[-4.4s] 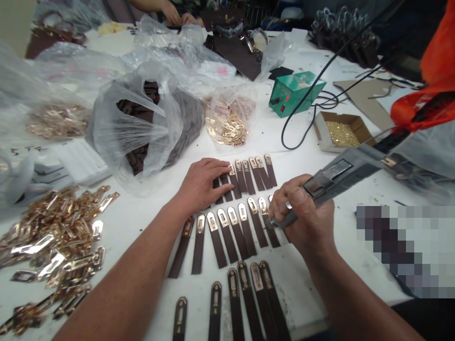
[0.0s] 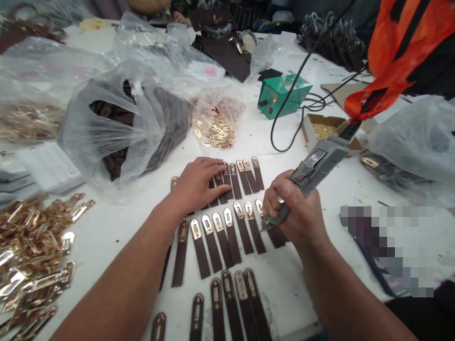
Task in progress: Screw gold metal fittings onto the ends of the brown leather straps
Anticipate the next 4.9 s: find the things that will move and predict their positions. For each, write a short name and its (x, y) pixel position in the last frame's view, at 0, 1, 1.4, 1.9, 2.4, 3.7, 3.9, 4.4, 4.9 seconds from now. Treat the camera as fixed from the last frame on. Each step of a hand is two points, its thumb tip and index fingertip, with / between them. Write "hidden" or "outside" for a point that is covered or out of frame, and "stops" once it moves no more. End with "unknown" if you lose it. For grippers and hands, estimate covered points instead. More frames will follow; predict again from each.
grey electric screwdriver: (309, 175) (316, 177) (327, 175) (324, 175) (330, 177) (308, 112) (263, 104) (239, 117) (237, 122)
right hand: (278, 183)/(277, 191) (282, 183)/(280, 188) (292, 183)/(288, 192) (287, 184)/(286, 192) (288, 186)/(287, 192) (265, 113)/(270, 144) (221, 107)/(235, 133) (208, 121)/(222, 143) (207, 135)/(220, 152)

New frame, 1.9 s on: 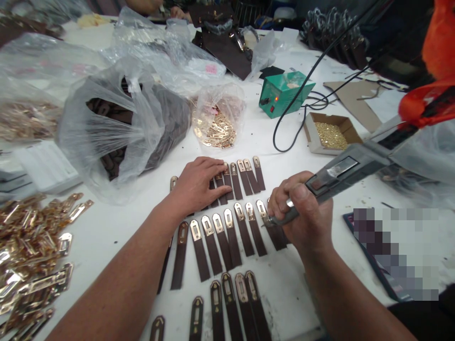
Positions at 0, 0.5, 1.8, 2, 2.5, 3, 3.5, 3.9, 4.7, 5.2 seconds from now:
grey electric screwdriver: (330, 177) (337, 179) (316, 110) (266, 102) (240, 115) (239, 121) (231, 124) (315, 152) (303, 217) (304, 216)
right hand: (291, 186)/(289, 194) (292, 188)/(290, 194) (269, 110)/(273, 144) (222, 104)/(236, 132) (208, 119)/(223, 143) (207, 134)/(220, 151) (198, 138)/(215, 151) (278, 154)/(278, 170) (261, 224)/(263, 225) (262, 226)/(262, 226)

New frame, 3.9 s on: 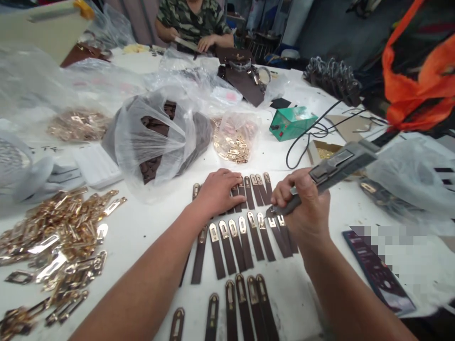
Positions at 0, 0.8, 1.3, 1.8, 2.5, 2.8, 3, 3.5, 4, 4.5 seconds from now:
grey electric screwdriver: (326, 174) (316, 220) (316, 218) (320, 221) (317, 220) (318, 220) (319, 222) (318, 224) (319, 232) (348, 207)
right hand: (301, 173)/(296, 184) (283, 223)/(282, 227) (285, 224)/(282, 227) (285, 228)/(283, 228) (279, 227)/(279, 225) (281, 227)/(280, 226) (281, 226)/(280, 226) (280, 230)/(280, 227) (281, 240)/(279, 231) (301, 203)/(299, 207)

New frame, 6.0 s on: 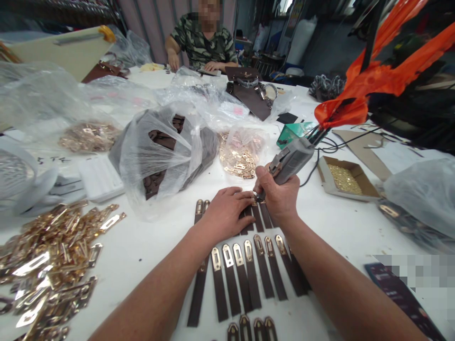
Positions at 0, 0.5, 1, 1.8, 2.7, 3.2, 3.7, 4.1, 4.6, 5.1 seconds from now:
grey electric screwdriver: (287, 165) (293, 164) (293, 160) (296, 160) (298, 160) (300, 160) (293, 160) (287, 161) stops
left hand: (255, 219)/(255, 204) (255, 212)/(256, 204) (255, 212)/(255, 206) (254, 208)/(251, 211) (255, 208)/(251, 212) (256, 209)/(250, 211) (257, 217)/(255, 205) stops
right hand: (255, 166)/(262, 183) (257, 167)/(264, 183) (259, 159)/(263, 181) (259, 160)/(265, 182) (261, 160)/(265, 180) (264, 159)/(268, 176) (260, 160)/(265, 179) (257, 162)/(262, 182) stops

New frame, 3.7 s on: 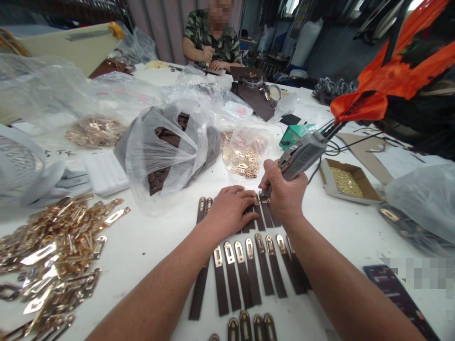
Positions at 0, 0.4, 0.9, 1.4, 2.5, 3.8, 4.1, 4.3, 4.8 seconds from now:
grey electric screwdriver: (297, 160) (291, 161) (290, 163) (290, 162) (292, 160) (291, 165) (289, 167) (289, 164) (371, 163)
left hand: (258, 216)/(257, 204) (258, 216)/(257, 204) (258, 217)/(254, 205) (258, 216)/(255, 205) (249, 196)/(251, 196) (251, 195)/(252, 195) (251, 194)/(253, 194) (250, 193)/(254, 193) (253, 201)/(257, 198)
right hand: (265, 160)/(268, 178) (261, 161)/(265, 181) (260, 163)/(266, 182) (259, 162)/(265, 182) (264, 162)/(267, 178) (261, 169)/(266, 186) (260, 173)/(265, 185) (261, 171)/(265, 183) (334, 159)/(320, 175)

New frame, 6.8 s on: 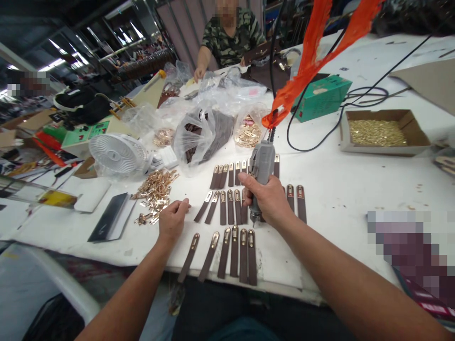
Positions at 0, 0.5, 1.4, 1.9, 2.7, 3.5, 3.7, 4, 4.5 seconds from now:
grey electric screwdriver: (262, 174) (286, 159) (302, 113) (299, 116) (301, 116) (293, 101) (283, 109) (274, 116) (270, 119)
left hand: (187, 201)/(190, 209) (200, 200)/(199, 194) (261, 169)/(262, 159) (261, 169)/(264, 164) (263, 169)/(262, 169) (260, 168)/(262, 157) (261, 169)/(264, 159) (261, 170)/(262, 161) (261, 170)/(260, 163)
right hand: (239, 175)/(247, 189) (267, 149)/(271, 165) (287, 97)/(290, 119) (285, 100)/(289, 122) (284, 103)/(286, 124) (271, 96)/(276, 118) (260, 108)/(267, 123) (253, 116)/(260, 131) (249, 125)/(258, 139)

